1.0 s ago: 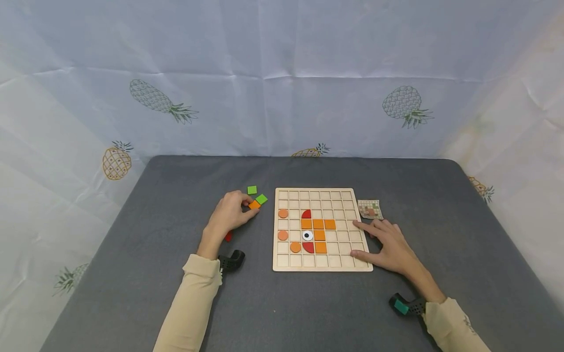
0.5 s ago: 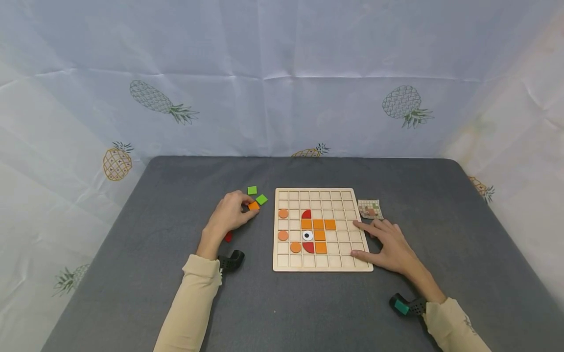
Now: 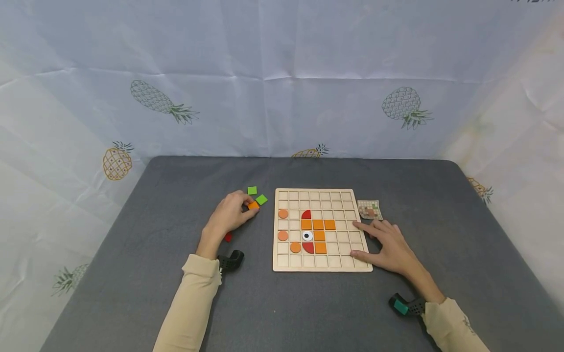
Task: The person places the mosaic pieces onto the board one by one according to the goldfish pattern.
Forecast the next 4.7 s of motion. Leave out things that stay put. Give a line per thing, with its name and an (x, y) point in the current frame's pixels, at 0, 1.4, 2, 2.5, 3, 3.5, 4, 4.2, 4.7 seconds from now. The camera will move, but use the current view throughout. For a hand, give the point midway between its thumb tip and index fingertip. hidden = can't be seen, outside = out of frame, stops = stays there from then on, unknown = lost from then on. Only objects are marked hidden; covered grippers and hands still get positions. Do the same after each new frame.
orange square tile: (254, 205) (261, 202) (296, 200) (325, 221) (329, 230) stops
left hand: (254, 209) (262, 206) (299, 205) (330, 226) (333, 235) (332, 236) stops

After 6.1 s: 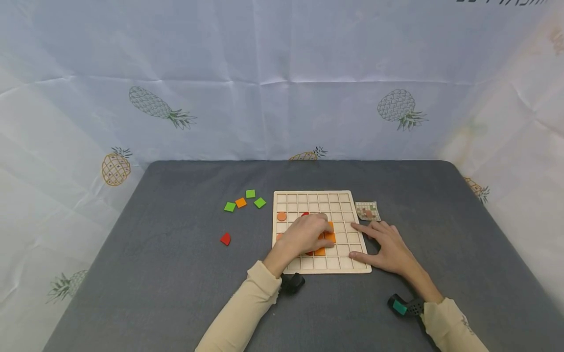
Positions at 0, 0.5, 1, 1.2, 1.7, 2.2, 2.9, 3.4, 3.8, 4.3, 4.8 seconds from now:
orange square tile: (241, 202) (241, 202) (241, 202) (241, 202) (241, 202) (241, 202) (241, 202) (241, 197) (244, 193) (253, 192) (267, 194)
left hand: (334, 243) (333, 230) (296, 207) (280, 200) (251, 193) (241, 201) (242, 204) (241, 200) (245, 195) (256, 195) (269, 197)

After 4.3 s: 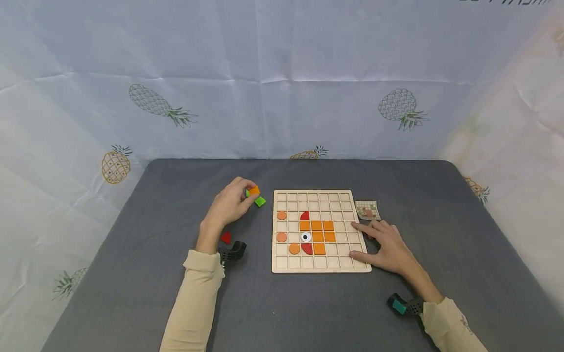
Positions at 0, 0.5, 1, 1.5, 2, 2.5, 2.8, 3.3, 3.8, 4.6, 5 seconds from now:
orange square tile: (254, 191) (267, 193) (288, 198) (317, 210) (326, 225) (329, 240) (331, 245) stops
left hand: (256, 194) (270, 196) (291, 202) (321, 214) (331, 230) (331, 246) (332, 249) (330, 251) (334, 253) (335, 256) (339, 254)

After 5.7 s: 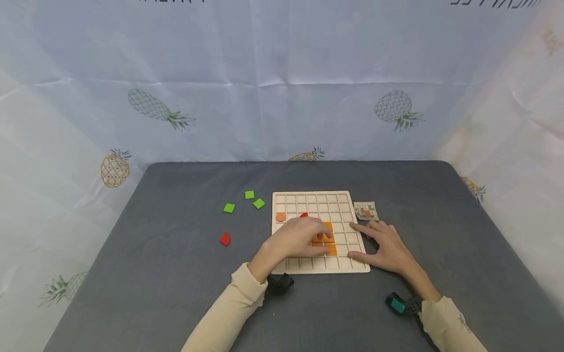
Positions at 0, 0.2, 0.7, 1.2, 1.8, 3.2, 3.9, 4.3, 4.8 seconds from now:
left hand: (331, 249) (316, 246) (278, 237) (241, 228) (222, 239) (226, 240) stops

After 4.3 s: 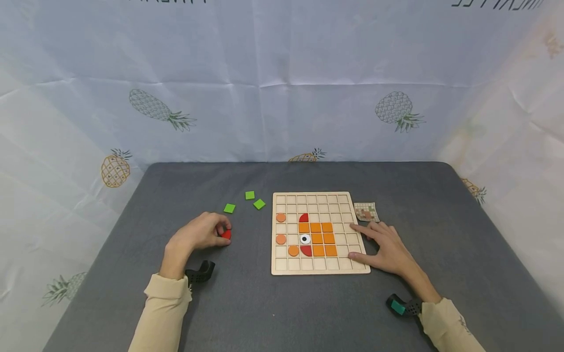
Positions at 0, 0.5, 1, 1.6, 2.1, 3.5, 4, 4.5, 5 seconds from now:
red quarter-circle tile: (227, 235) (228, 232) (229, 231) (225, 231) (227, 230) (251, 223) (271, 222) (304, 221) (340, 225)
left hand: (228, 240) (228, 238) (228, 237) (226, 234) (224, 235) (253, 228) (274, 228) (306, 228) (344, 230)

